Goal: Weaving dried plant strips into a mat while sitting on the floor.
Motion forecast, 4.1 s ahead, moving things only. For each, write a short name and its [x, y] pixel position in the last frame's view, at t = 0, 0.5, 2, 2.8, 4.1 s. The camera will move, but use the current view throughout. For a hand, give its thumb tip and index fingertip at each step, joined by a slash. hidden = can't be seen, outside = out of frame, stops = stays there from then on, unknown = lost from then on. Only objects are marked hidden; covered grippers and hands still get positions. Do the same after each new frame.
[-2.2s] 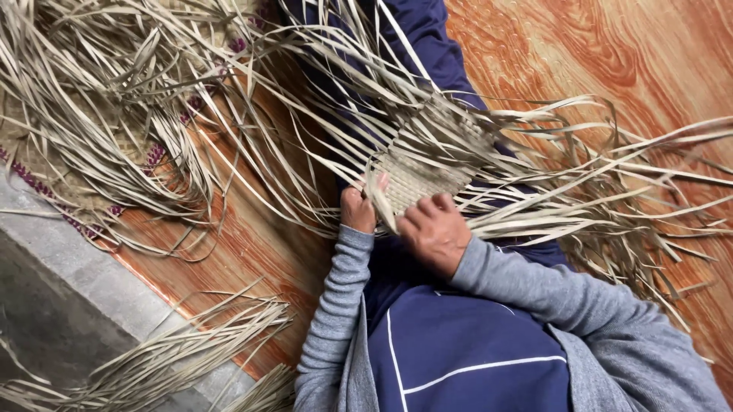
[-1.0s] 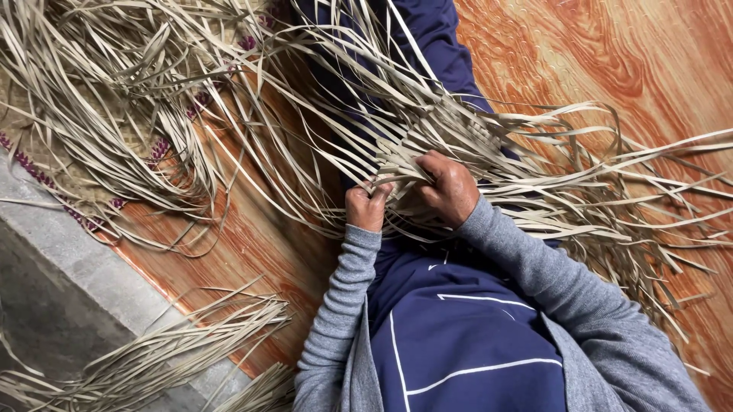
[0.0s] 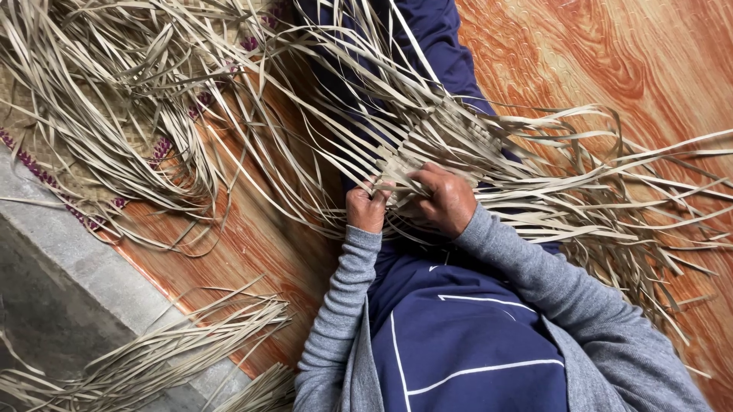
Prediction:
partly woven mat with loose strip ends: [428, 156] [428, 155] [436, 157] [420, 166] [460, 130]
left hand: [391, 187]/[393, 186] [394, 185]/[395, 191] [411, 195]/[399, 184] [405, 119]/[395, 135] [428, 102]/[437, 106]
right hand: [421, 199]/[411, 178] [421, 186]/[414, 163] [428, 202]/[421, 160] [395, 195]/[367, 171] [440, 146]/[436, 149]

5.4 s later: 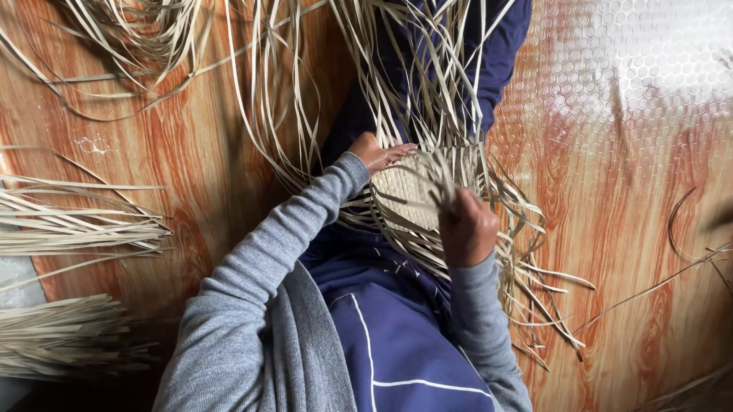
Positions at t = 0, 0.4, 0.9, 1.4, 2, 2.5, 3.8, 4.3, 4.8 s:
left hand: [382, 144]/[375, 144] [380, 153]/[381, 166] [396, 195]/[386, 191] [399, 192]/[389, 192] [401, 196]/[381, 199] [399, 196]/[381, 198] [375, 193]/[382, 187] stops
right hand: [444, 201]/[443, 195] [418, 189]/[433, 178] [400, 180]/[423, 170] [407, 179]/[430, 164] [402, 189]/[433, 170] [404, 184]/[429, 172] [385, 186]/[413, 168] [393, 188]/[416, 165] [383, 188]/[412, 165]

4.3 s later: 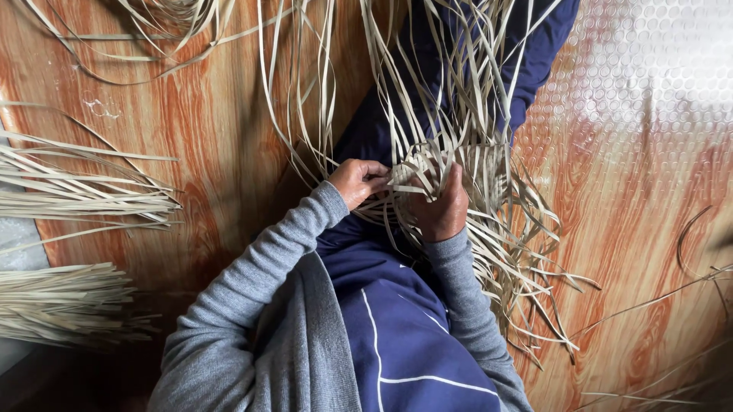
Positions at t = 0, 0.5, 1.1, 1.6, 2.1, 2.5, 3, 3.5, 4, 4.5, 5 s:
partly woven mat with loose strip ends: [442, 176] [443, 175] [441, 179] [444, 179] [439, 188] [436, 190] [427, 193] [427, 206] [414, 192] [433, 199] [430, 197]
left hand: [388, 184]/[393, 180] [389, 181]/[394, 182] [387, 182]/[392, 182] [390, 179]/[392, 175] [390, 172]/[390, 172] [383, 146]/[381, 166] [409, 153]/[388, 156] [374, 161]/[363, 160] [338, 163]/[337, 163] [401, 161]/[383, 162] [382, 158]/[369, 158]
right hand: [410, 183]/[436, 161] [399, 181]/[432, 161] [424, 184]/[446, 162] [394, 189]/[415, 192] [450, 164]/[471, 168] [447, 188]/[458, 194] [424, 255]/[430, 254] [490, 201]/[496, 176] [416, 232]/[427, 205] [393, 220]/[391, 197] [391, 223]/[414, 183]

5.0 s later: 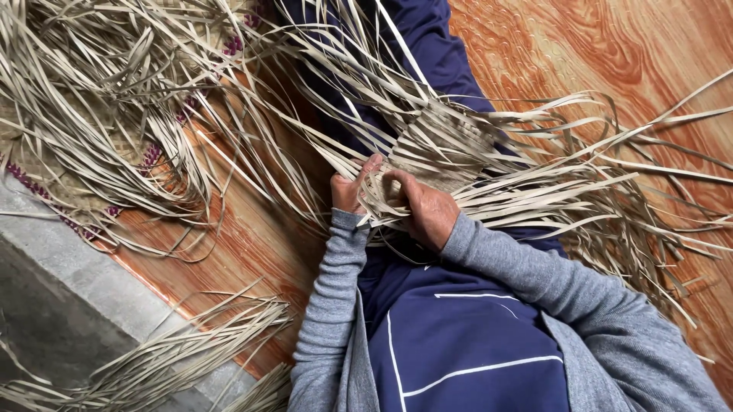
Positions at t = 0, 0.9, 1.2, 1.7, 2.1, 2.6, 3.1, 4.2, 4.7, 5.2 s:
partly woven mat with loose strip ends: [433, 156] [432, 154] [430, 155] [430, 155] [432, 154] [434, 153] [432, 156] [429, 160] [422, 165] [423, 171]
left hand: [373, 159]/[365, 169] [384, 182]/[375, 170] [378, 183]/[372, 174] [374, 175]/[371, 174] [371, 176]/[369, 177] [375, 181]/[373, 182] [374, 177]/[372, 181] [381, 159]/[380, 173] [377, 157]/[376, 171] [376, 153]/[382, 168]
right hand: [398, 217]/[388, 172] [402, 201]/[396, 156] [399, 198]/[397, 150] [407, 188]/[401, 147] [400, 208]/[392, 160] [410, 186]/[402, 151] [402, 190]/[399, 154] [420, 226]/[415, 208] [426, 230]/[426, 190] [451, 191]/[436, 170]

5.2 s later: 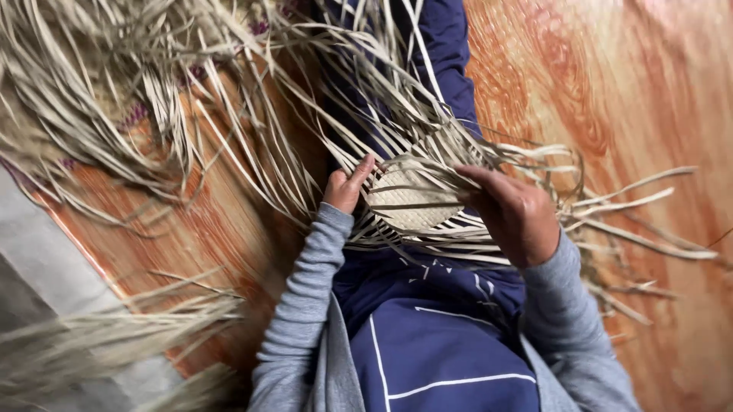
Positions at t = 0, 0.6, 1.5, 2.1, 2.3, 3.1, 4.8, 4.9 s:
partly woven mat with loose strip ends: [421, 183] [434, 169] [429, 174] [413, 173] [414, 168] [437, 169] [438, 167] [427, 173]
left hand: [371, 163]/[371, 179] [380, 152]/[381, 185] [389, 159]/[388, 183] [375, 197]/[374, 192] [375, 193]/[375, 191] [385, 207]/[374, 209] unknown
right hand: [461, 196]/[454, 174] [549, 252]/[545, 254] [401, 221]/[388, 200] [384, 254]/[395, 226] [398, 226]/[400, 216] outside [444, 194]/[446, 146] [436, 204]/[449, 148]

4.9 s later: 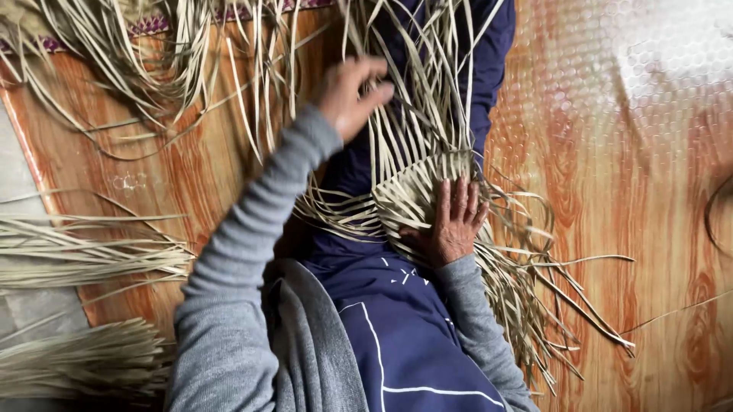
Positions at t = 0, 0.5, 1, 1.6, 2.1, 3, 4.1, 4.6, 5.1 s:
partly woven mat with loose strip ends: [424, 192] [427, 187] [433, 187] [432, 187] [432, 188] [436, 190] [424, 185] [425, 167] [422, 164]
left hand: [389, 86]/[382, 65] [390, 178]/[373, 184] [404, 169]/[388, 175] [412, 166]/[402, 161] [435, 162]/[409, 153] [453, 158]/[417, 153] [354, 160]/[354, 160] [365, 160]/[355, 164] [335, 185]/[334, 179]
right hand: [409, 223]/[445, 180] [399, 237]/[428, 193] [401, 233]/[427, 193] [399, 234]/[424, 195] [400, 234]/[424, 197] [401, 233]/[423, 197] [392, 253]/[408, 202] [410, 181]/[410, 172] [403, 183]/[404, 168]

